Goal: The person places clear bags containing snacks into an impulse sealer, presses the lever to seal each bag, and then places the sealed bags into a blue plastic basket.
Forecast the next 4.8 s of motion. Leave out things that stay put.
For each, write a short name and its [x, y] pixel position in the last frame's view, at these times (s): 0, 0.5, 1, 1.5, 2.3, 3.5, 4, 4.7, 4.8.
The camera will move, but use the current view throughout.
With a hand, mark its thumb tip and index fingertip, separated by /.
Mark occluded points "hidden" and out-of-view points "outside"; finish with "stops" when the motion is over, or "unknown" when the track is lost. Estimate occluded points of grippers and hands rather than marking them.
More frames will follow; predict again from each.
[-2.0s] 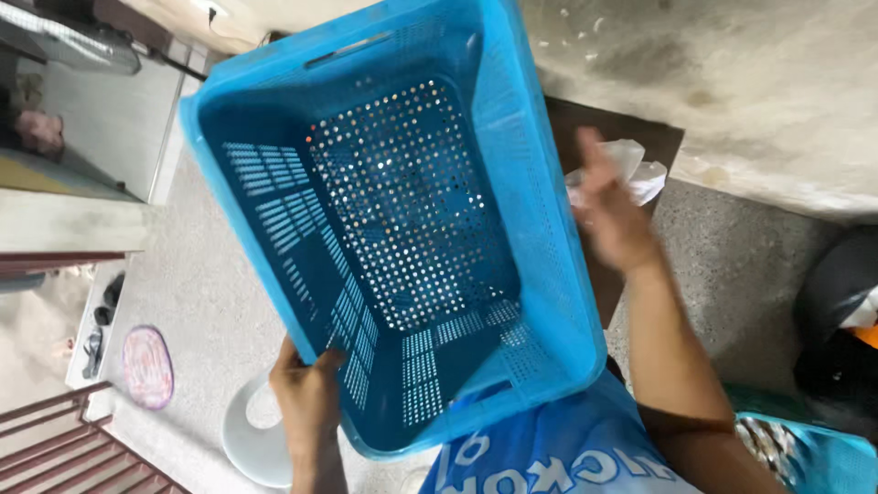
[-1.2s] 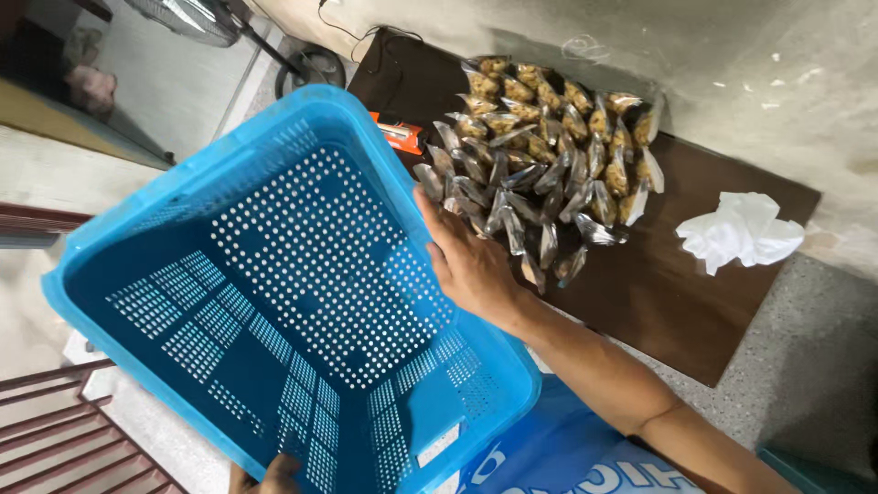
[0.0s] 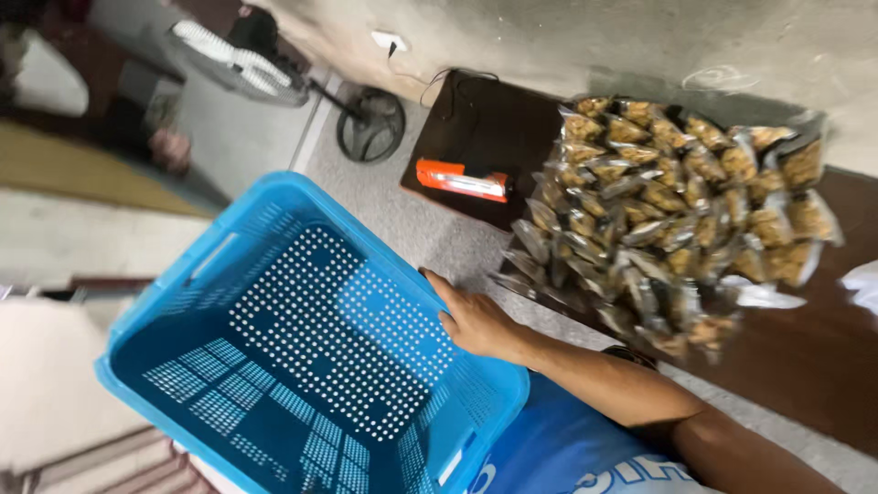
blue plastic basket: [321, 347] [281, 263] [305, 229] [337, 232] [358, 235] [353, 251] [341, 250] stops
orange impulse sealer: [462, 181] [462, 181] [462, 181] [462, 181] [462, 181] [462, 181] [462, 181] [462, 181] [440, 172]
clear snack bag: hidden hidden hidden hidden hidden [487, 286] [496, 287] [425, 252] [422, 241]
left hand: [331, 470]/[313, 444] [273, 361]/[267, 341] [283, 302]/[283, 291] [317, 289]/[315, 276] [343, 273]/[342, 265] [352, 304]/[351, 301] [365, 279]/[344, 272] [416, 260]/[425, 245] [411, 243]/[426, 237]
right hand: [441, 314]/[428, 264] [385, 262]/[387, 231] [383, 247]/[387, 224] [401, 251]/[403, 229] [415, 251]/[407, 229] [475, 316]/[473, 301] [502, 289]/[506, 282] [424, 211]/[426, 192] [439, 192]/[437, 167]

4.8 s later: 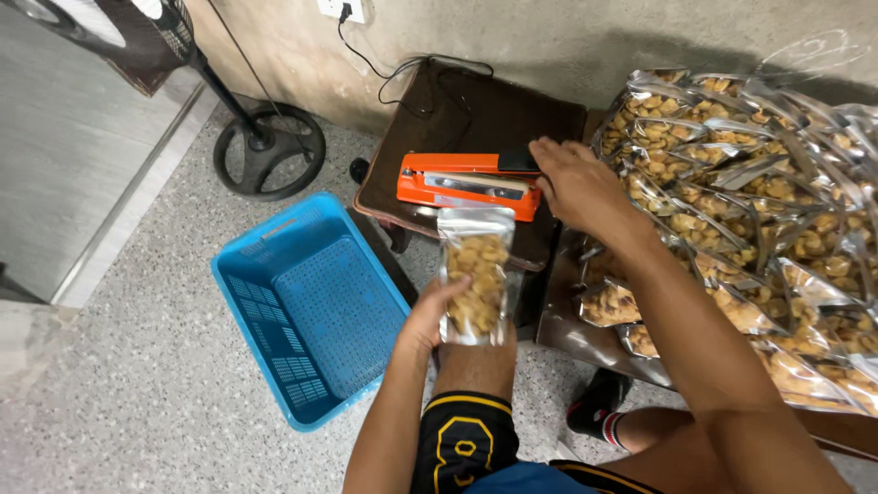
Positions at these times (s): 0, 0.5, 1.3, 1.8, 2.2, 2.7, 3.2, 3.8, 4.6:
clear snack bag: [475, 276] [474, 236] [470, 237] [470, 237] [468, 238] [469, 237] [469, 235] [486, 267] [522, 355]
left hand: [470, 278]/[480, 270] [470, 225]/[483, 229] [467, 220]/[479, 226] [467, 222]/[478, 227] [466, 222]/[477, 229] [467, 221]/[477, 225] [467, 219]/[477, 224] [490, 268]/[493, 262] [517, 375]/[502, 314]
right hand: [538, 188]/[532, 148] [557, 192]/[540, 154] [555, 204]/[539, 176] [554, 205]/[536, 178] [555, 207]/[535, 179] [556, 208]/[534, 179] [559, 204]/[534, 176] [573, 208]/[549, 165] [571, 322]/[549, 299]

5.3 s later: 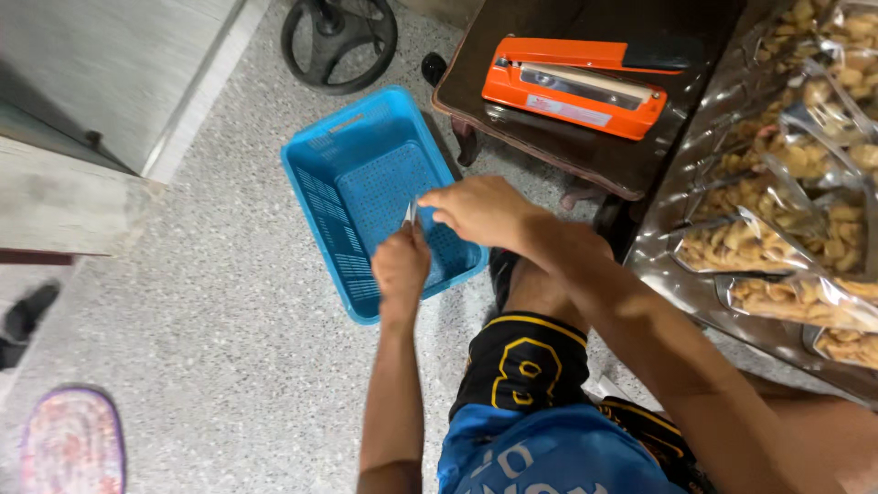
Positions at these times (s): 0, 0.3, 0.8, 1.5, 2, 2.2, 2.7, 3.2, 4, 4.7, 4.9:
orange impulse sealer: [576, 85] [576, 85] [576, 85] [576, 85] [576, 85] [576, 85] [576, 85] [576, 85] [564, 94] [560, 99] [557, 99]
clear snack bag: [413, 226] [450, 241] [435, 281] [444, 208] [436, 208] [434, 203] hidden hidden hidden hidden hidden
clear snack bag: [738, 247] [738, 247] [738, 247] [738, 247] [738, 247] [738, 247] [763, 261] [641, 193] [568, 149] stops
left hand: [417, 226]/[414, 235] [449, 235]/[439, 240] [428, 291]/[424, 288] [443, 207]/[440, 211] [449, 192]/[448, 192] [445, 190]/[440, 190] [652, 181]/[651, 163] [638, 214]/[650, 177] [572, 128]/[580, 128] [571, 120]/[575, 117] [571, 119]/[570, 117]
right hand: [438, 219]/[426, 205] [453, 237]/[447, 227] [431, 260]/[423, 250] [467, 192]/[456, 172] [515, 198]/[508, 173] [569, 205]/[563, 178] [800, 255]/[794, 252] [701, 134]/[700, 122] [689, 112]/[694, 51] [679, 124]/[677, 69] [675, 125]/[674, 72]

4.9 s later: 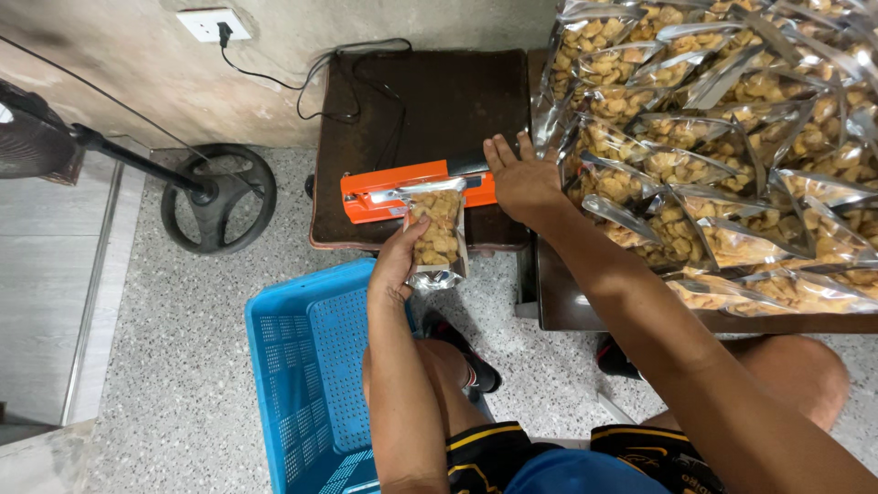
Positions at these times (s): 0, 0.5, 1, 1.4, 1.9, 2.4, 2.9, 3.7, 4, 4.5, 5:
clear snack bag: [436, 233] [436, 235] [438, 234] [445, 235] [504, 272] [499, 282] [352, 331] [373, 315] [377, 322] [388, 331] [388, 331]
clear snack bag: [620, 225] [620, 225] [620, 225] [620, 225] [620, 225] [620, 225] [620, 225] [620, 225] [620, 225] [620, 225] [582, 228]
left hand: [424, 216]/[430, 206] [426, 218]/[432, 207] [430, 220]/[438, 217] [440, 231]/[445, 223] [496, 289]/[499, 243] [497, 313]/[492, 256] [350, 349]/[274, 311] [391, 312]/[379, 314] [388, 315]/[382, 320] [481, 239]/[476, 231] [582, 232]/[556, 189]
right hand: [512, 180]/[491, 139] [509, 189]/[489, 141] [505, 180]/[490, 138] [510, 182]/[493, 129] [557, 215]/[537, 163] [554, 227]/[530, 205] [369, 309]/[346, 300] [372, 339]/[361, 330] [383, 327]/[372, 315] [518, 253]/[510, 219] [604, 214]/[592, 197]

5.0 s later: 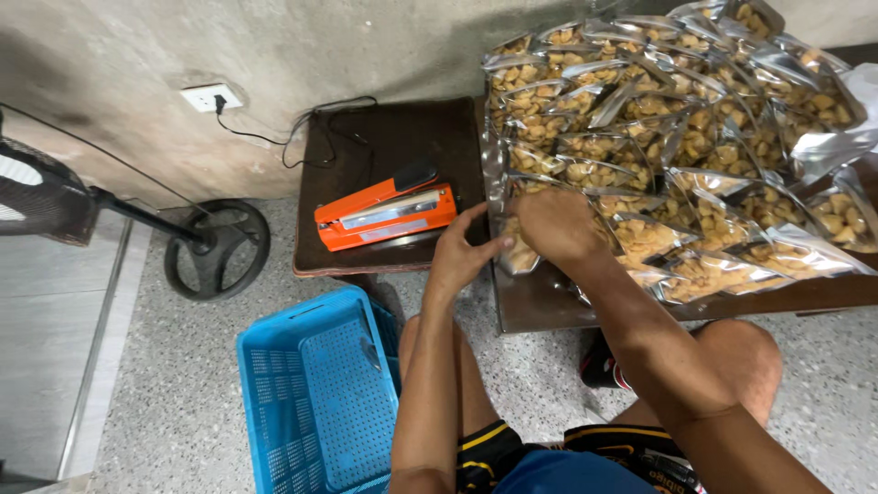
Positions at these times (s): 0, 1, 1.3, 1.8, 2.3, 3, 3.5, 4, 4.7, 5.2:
clear snack bag: [519, 244] [409, 254] [401, 256] [400, 257] [399, 256] [400, 262] [412, 279] [280, 328] [354, 359] [362, 366]
left hand: [507, 244]/[485, 211] [392, 230]/[409, 236] [383, 232]/[398, 239] [383, 231]/[398, 240] [385, 232]/[397, 240] [390, 243]/[404, 252] [408, 265]/[417, 252] [291, 325]/[243, 297] [373, 367]/[373, 372] [382, 373]/[381, 376]
right hand: [522, 227]/[513, 215] [451, 201]/[421, 165] [451, 201]/[425, 170] [457, 206]/[430, 175] [456, 204]/[430, 176] [452, 201]/[421, 166] [426, 217]/[422, 201] [297, 317]/[282, 304] [359, 375]/[366, 376] [368, 387]/[373, 388]

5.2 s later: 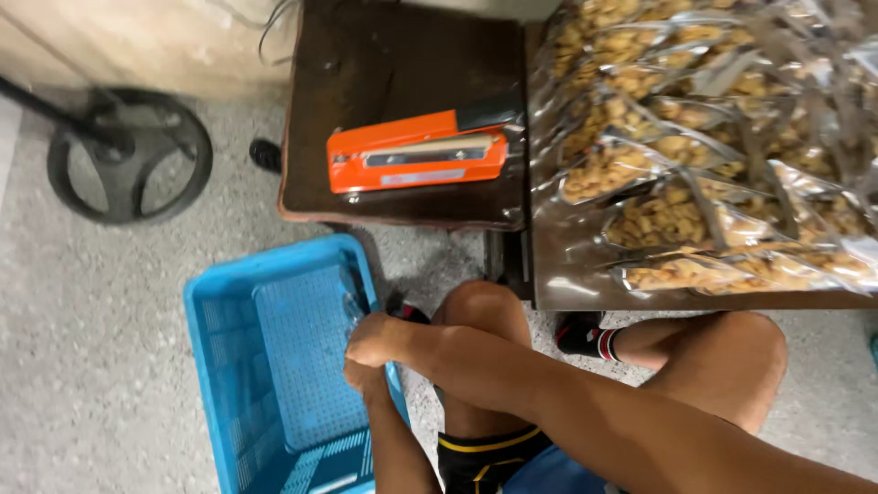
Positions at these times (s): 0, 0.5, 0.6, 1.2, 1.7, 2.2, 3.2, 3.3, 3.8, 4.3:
orange impulse sealer: [417, 151] [417, 151] [417, 151] [417, 151] [431, 162] [427, 163] [429, 159] [430, 163] [436, 145] [436, 145]
clear snack bag: [610, 170] [610, 170] [593, 182] [514, 222] [443, 210] [438, 214] [439, 207] [441, 210] [509, 262] [486, 329]
left hand: [372, 340]/[369, 342] [422, 247]/[414, 233] [484, 216]/[474, 202] [526, 220]/[520, 205] [442, 179]/[452, 193] [432, 176]/[446, 190] [436, 174]/[449, 187] [439, 177]/[452, 188] [542, 276]/[523, 246] [511, 361]/[478, 305]
right hand: [364, 358]/[366, 359] [565, 189]/[572, 161] [619, 164]/[641, 147] [563, 160]/[558, 126] [544, 156]/[518, 98] [537, 165]/[513, 114] [540, 167]/[517, 111] [541, 167]/[518, 111] [573, 171]/[545, 166] [534, 315]/[511, 295]

